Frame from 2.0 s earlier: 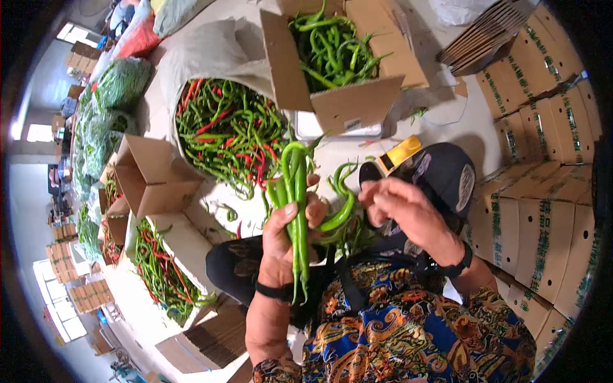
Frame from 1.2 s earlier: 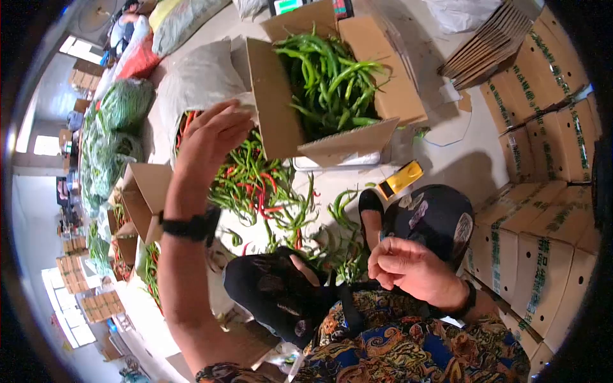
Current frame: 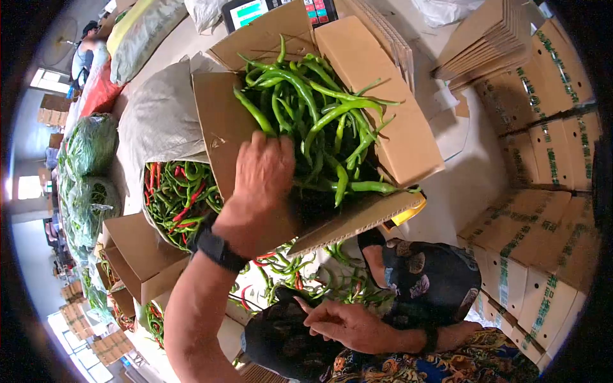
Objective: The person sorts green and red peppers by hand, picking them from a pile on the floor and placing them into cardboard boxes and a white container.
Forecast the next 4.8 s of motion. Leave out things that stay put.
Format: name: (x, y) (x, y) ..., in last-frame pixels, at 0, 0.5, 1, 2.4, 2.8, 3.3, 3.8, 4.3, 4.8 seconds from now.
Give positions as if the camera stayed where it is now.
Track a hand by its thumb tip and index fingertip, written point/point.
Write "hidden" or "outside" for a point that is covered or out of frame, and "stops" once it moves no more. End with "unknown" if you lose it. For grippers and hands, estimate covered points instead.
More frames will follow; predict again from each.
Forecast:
handful of green peppers: hidden hidden hidden hidden hidden (316, 282) (310, 241) (319, 257) (308, 272)
left hand: (283, 157)/(282, 145) (299, 151)/(292, 152) (310, 134)/(296, 140) (179, 345)/(181, 344) (292, 286)/(279, 274) (314, 293)/(315, 284) (302, 253)/(302, 243) (321, 278)/(319, 263) (296, 264)/(294, 250)
right hand: (314, 326)/(308, 322) (325, 322)/(319, 318) (316, 328)/(309, 325) (319, 293)/(316, 291) (310, 275)/(309, 273) (336, 272)/(338, 269) (333, 278)/(336, 276) (330, 275)/(333, 275) (327, 279)/(329, 276)

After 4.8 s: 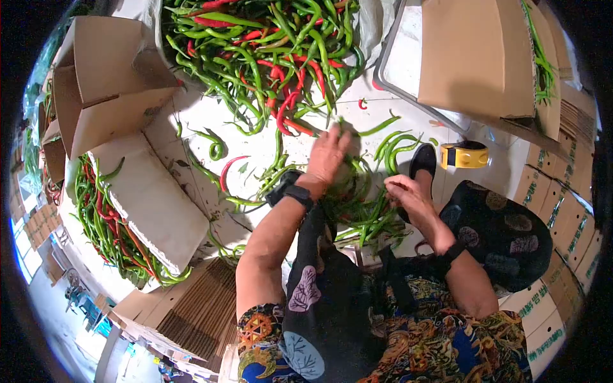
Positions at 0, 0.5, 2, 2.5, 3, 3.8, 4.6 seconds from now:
left hand: (337, 151)/(346, 131) (284, 158)/(277, 150) (316, 146)/(310, 119) unknown

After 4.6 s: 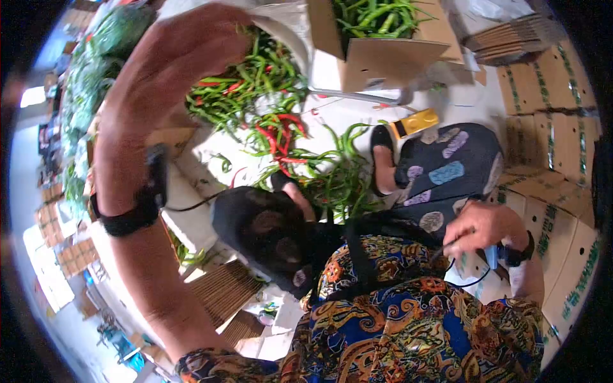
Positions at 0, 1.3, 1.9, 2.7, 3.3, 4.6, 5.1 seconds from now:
bunch of red peppers: hidden (258, 132) (240, 131) (267, 126) (292, 105) (269, 145) (286, 106)
left hand: (233, 48)/(246, 29) (261, 139)/(258, 137) (248, 147)/(248, 142) (258, 152)/(254, 149) (258, 144)/(255, 141) (246, 148)/(252, 144) (256, 153)/(257, 146)
right hand: (456, 251)/(450, 249) (274, 141)/(279, 137) (240, 141)/(243, 136) (281, 126)/(281, 120) (296, 104)/(290, 121) (266, 164)/(269, 160) (283, 116)/(284, 120)

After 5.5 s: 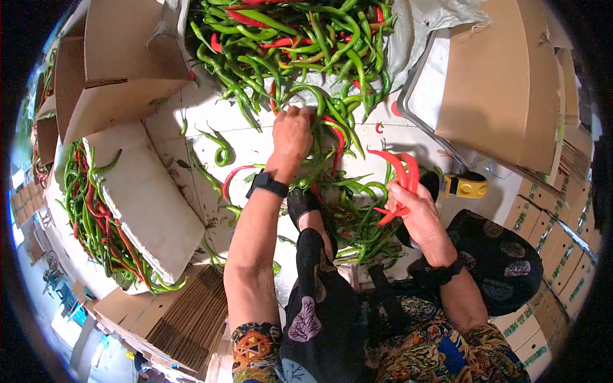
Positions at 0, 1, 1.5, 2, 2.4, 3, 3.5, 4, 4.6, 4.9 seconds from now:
bunch of red peppers: (406, 175) (415, 169) (417, 169) (396, 177) (418, 172) (393, 186) (425, 179) (411, 176) (450, 203) (485, 260)
thin curved red pepper: (230, 176) (230, 176) (230, 176) (230, 176) (230, 176) (230, 176) (230, 176) (233, 173) (215, 191) (144, 264)
slender orange-red pepper: (274, 98) (274, 98) (293, 118) (372, 188) (371, 189) (374, 187) (375, 186) hidden hidden hidden
left hand: (307, 121)/(308, 111) (323, 127)/(309, 124) (287, 125)/(283, 125) (349, 196)/(345, 197) (331, 188)/(325, 186) (375, 194)/(375, 189) (369, 203)/(367, 196) (261, 179)/(249, 163) (227, 217)/(234, 209) (180, 316)/(181, 300)
right hand: (397, 185)/(390, 187) (402, 181)/(399, 176) (403, 179)/(400, 174) (382, 192)/(379, 184) (402, 180)/(402, 177) (386, 194)/(386, 181) (411, 186)/(414, 174) (404, 194)/(397, 174) (464, 222)/(439, 206) (490, 280)/(470, 267)

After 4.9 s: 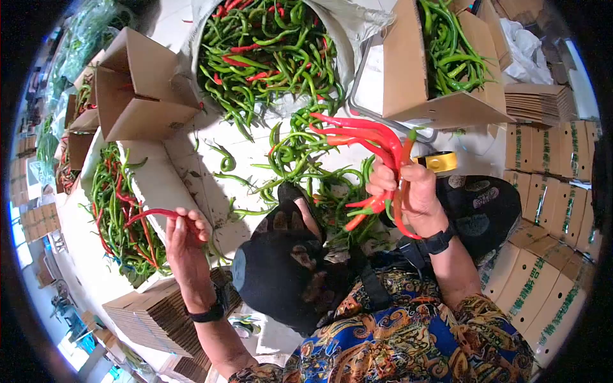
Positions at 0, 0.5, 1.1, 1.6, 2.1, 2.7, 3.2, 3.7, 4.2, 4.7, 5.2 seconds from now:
bunch of red peppers: (393, 153) (436, 208) (424, 234) (480, 218) (459, 227) (571, 180) (254, 112) (70, 88) hidden hidden hidden
thin curved red pepper: (161, 213) (287, 197) (294, 185) (351, 216) (389, 214) hidden hidden hidden hidden hidden hidden
left hand: (178, 218)/(182, 209) (340, 236)/(342, 218) (342, 223)/(353, 193) (368, 253)/(380, 230) (411, 246)/(423, 229) (448, 264)/(457, 237) (300, 155)/(303, 98) (59, 88)/(66, 86) (254, 144)/(253, 139) (212, 81)/(219, 85) (221, 77)/(226, 78)
right hand: (410, 171)/(383, 163) (450, 253)/(423, 225) (408, 282)/(407, 239) (452, 249)/(456, 231) (430, 257)/(444, 219) (552, 211)/(561, 159) (387, 284)/(367, 255) (348, 148)/(342, 139) (338, 117)/(337, 117) (266, 70)/(269, 58) (238, 70)/(243, 49)

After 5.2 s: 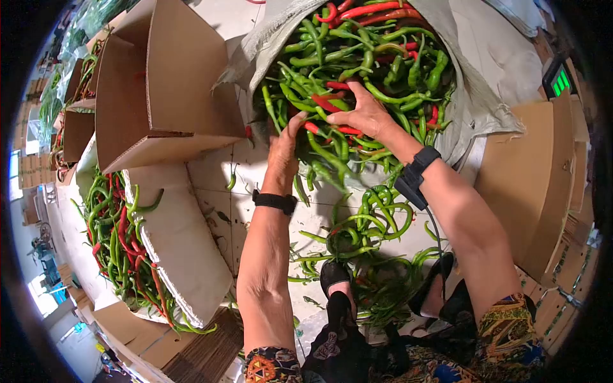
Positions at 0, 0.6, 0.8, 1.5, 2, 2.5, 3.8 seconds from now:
heap of green and red peppers: (326, 124) (331, 184) (338, 208) (353, 212) (353, 212) (353, 212) hidden
long red pepper: hidden (396, 158) (397, 179) (413, 179) (444, 234) (423, 226) (139, 295)
light green pepper: hidden hidden hidden (320, 192) (330, 232) (387, 245) hidden
curved orange-brown pepper: hidden hidden (380, 231) (380, 231) (380, 231) (380, 231) (420, 195)
left hand: (300, 118)/(303, 116) (323, 231)/(290, 211) (329, 258)/(309, 234) (331, 214)/(324, 209) (332, 248)/(327, 234) (381, 259)/(376, 243) (371, 213)/(378, 201)
right hand: (330, 119)/(341, 83) (369, 208)/(371, 184) (380, 215)/(380, 197) (408, 173)/(406, 171) (424, 243)/(419, 233) (413, 241)/(402, 244) (415, 230)/(409, 219)

